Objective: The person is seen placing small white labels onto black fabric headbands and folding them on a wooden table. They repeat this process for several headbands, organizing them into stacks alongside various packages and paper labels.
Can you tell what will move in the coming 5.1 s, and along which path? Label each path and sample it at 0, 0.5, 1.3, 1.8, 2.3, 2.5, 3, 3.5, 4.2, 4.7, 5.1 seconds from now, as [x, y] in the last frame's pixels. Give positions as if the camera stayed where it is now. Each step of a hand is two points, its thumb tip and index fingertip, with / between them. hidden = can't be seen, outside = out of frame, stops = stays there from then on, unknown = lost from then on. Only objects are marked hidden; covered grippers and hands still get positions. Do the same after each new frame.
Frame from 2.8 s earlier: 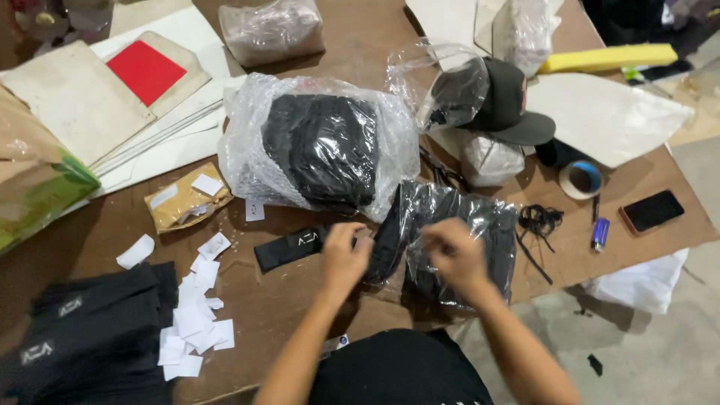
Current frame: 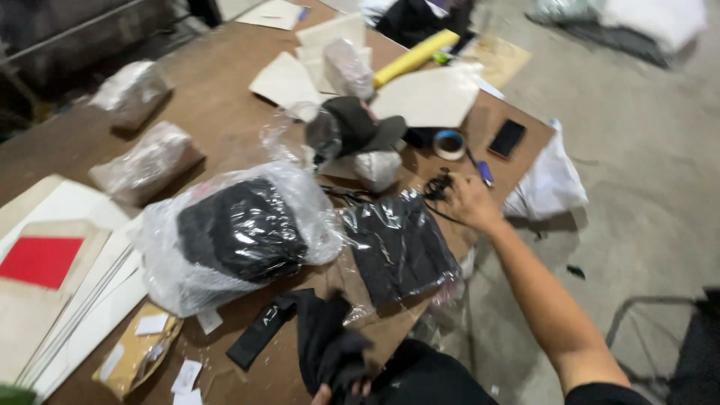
clear plastic pack of black headbands: [396, 250] [396, 250] [396, 250] [396, 250] [401, 225] [410, 218] [451, 234] stops
bundle of black headbands: [332, 349] [317, 347] [296, 362] [248, 351] [354, 320] [368, 291] [440, 196] [435, 204] [421, 209] stops
black fabric headband: hidden hidden hidden hidden hidden hidden hidden hidden [379, 204] [377, 339] outside
black fabric tie loop: [443, 181] [442, 153] stops
left hand: [317, 398]/[347, 377] [326, 341]/[350, 318] [312, 403]/[298, 375] [335, 393]/[334, 381] [376, 342]/[373, 332] [394, 291]/[381, 278] [435, 205]/[399, 186] [405, 200]/[395, 197] [373, 198]/[365, 202] [362, 327]/[359, 325] outside/[331, 397]
right hand: [445, 198]/[446, 187] [351, 362]/[343, 347] [382, 396]/[379, 383] [460, 272]/[450, 268] [397, 258]/[394, 225] [416, 233]/[408, 212] [498, 247]/[501, 230] [501, 289]/[506, 273] [460, 278]/[464, 261] [393, 313]/[362, 300] [362, 399]/[334, 378]

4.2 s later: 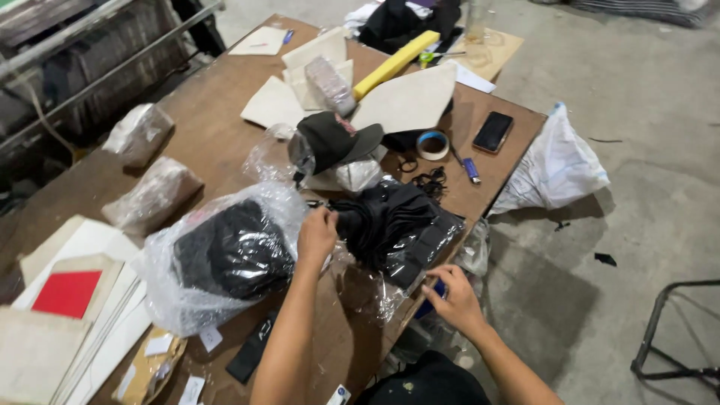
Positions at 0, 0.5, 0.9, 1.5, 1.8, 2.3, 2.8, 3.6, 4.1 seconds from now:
black fabric headband: [343, 219] [332, 355] outside [301, 399] [294, 383] [275, 387] outside outside outside
left hand: [336, 214]/[330, 218] [306, 344]/[307, 342] outside outside outside [279, 397]/[245, 359] outside outside/[203, 400] outside
right hand: [423, 290]/[427, 273] [354, 328]/[328, 315] outside/[296, 394] [333, 364]/[332, 354] [315, 348]/[325, 342] [271, 374]/[263, 376] [287, 386]/[267, 378] [283, 375]/[276, 367] [255, 369]/[225, 360]

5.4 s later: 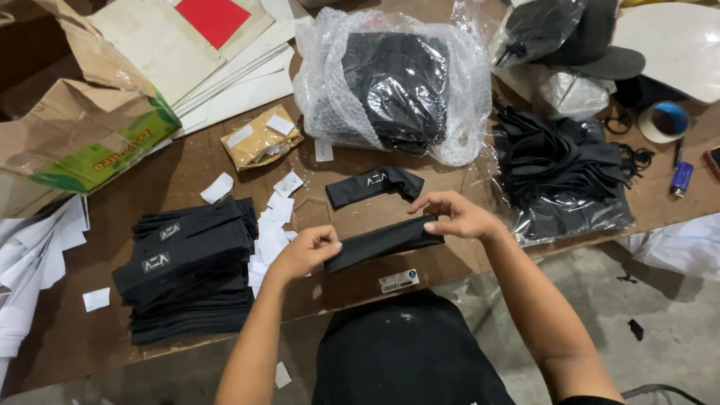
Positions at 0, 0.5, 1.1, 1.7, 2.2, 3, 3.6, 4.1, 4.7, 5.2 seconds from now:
black fabric headband: [382, 242] [388, 271] [389, 258] [374, 235] stops
left hand: [340, 245]/[334, 249] [344, 286]/[346, 281] [319, 265]/[324, 270] [336, 233]/[332, 228] [334, 234]/[332, 226] [335, 239]/[333, 224] [337, 236]/[332, 228] [343, 243]/[336, 228] [370, 262]/[350, 228] [360, 257]/[339, 226]
right hand: [426, 229]/[411, 213] [428, 273]/[421, 260] [460, 241]/[442, 231] [408, 224]/[409, 216] [410, 225]/[400, 209] [405, 215]/[401, 199] [405, 218]/[404, 200] [408, 221]/[403, 204] [390, 260]/[392, 222] [390, 255]/[392, 218]

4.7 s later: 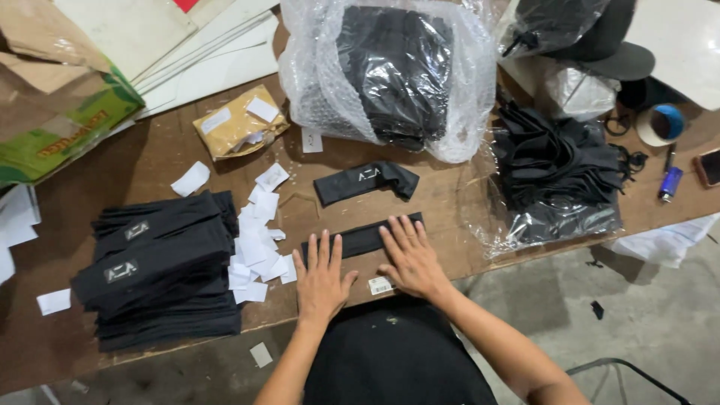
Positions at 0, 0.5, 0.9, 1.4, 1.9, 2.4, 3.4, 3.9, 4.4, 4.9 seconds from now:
small logo transfer label: [272, 177] [272, 177] [263, 179] [269, 188] [267, 190] [278, 185] [289, 196] [292, 220] [315, 219] [385, 217]
white label backing paper: hidden hidden hidden hidden hidden hidden hidden [294, 212] [313, 214] [257, 194]
left hand: [358, 271]/[337, 235] [348, 267]/[326, 234] [267, 189]/[251, 169] [271, 199]/[244, 171] [265, 203]/[239, 177] [270, 200]/[252, 179] [277, 209]/[271, 194] [292, 230]/[290, 218] [302, 222]/[308, 218] [283, 195]/[266, 190]
right hand: [379, 269]/[382, 230] [379, 265]/[383, 226] [363, 245]/[358, 223] [281, 178]/[284, 168] [265, 183]/[271, 176] [278, 177]/[284, 173] [289, 205]/[286, 206] [296, 237]/[290, 222] [318, 219]/[316, 212] [379, 213]/[375, 207]

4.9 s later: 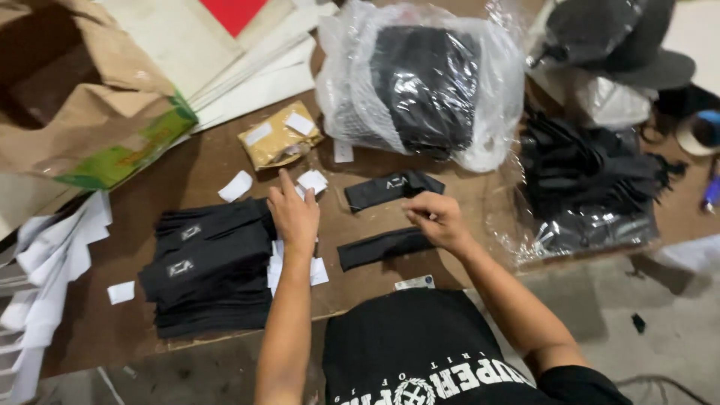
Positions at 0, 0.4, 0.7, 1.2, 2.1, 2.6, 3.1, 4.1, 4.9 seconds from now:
black fabric headband: [386, 245] [386, 245] [386, 245] [386, 245] [403, 238] [402, 236] [404, 237] [400, 244] [200, 320]
small logo transfer label: [414, 216] [413, 264] [407, 250] [410, 249] [403, 232] [403, 232] [404, 235] [395, 246] [191, 324]
left hand: [321, 193]/[306, 189] [406, 252]/[412, 242] [399, 249]/[399, 241] [400, 250]/[390, 234] [391, 234]/[376, 217] [392, 234]/[375, 216] [394, 237]/[377, 220] [356, 255]/[343, 241] [154, 332]/[125, 317]
right hand: [409, 211]/[405, 205] [417, 260]/[411, 255] [420, 254]/[412, 242] [419, 248]/[417, 243] [411, 231]/[420, 220] [411, 229]/[420, 220] [413, 232]/[421, 222] [438, 232]/[449, 214] [260, 295]/[257, 270]

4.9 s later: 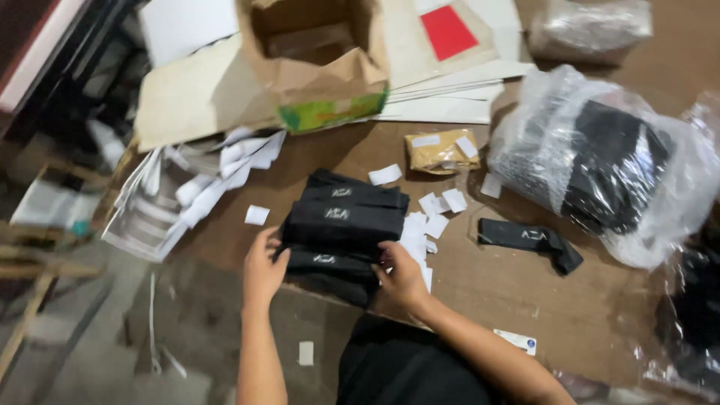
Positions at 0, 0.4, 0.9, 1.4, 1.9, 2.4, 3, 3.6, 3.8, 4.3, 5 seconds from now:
black fabric headband: [328, 261] [338, 246] hidden hidden hidden hidden hidden hidden hidden hidden hidden
small logo transfer label: [324, 260] [337, 245] hidden hidden hidden hidden hidden hidden hidden hidden hidden
left hand: [292, 252]/[281, 230] [380, 261]/[373, 258] [560, 336]/[581, 334] [616, 347]/[636, 344] outside unknown
right hand: [381, 267]/[389, 245] [522, 286]/[528, 284] outside outside outside unknown

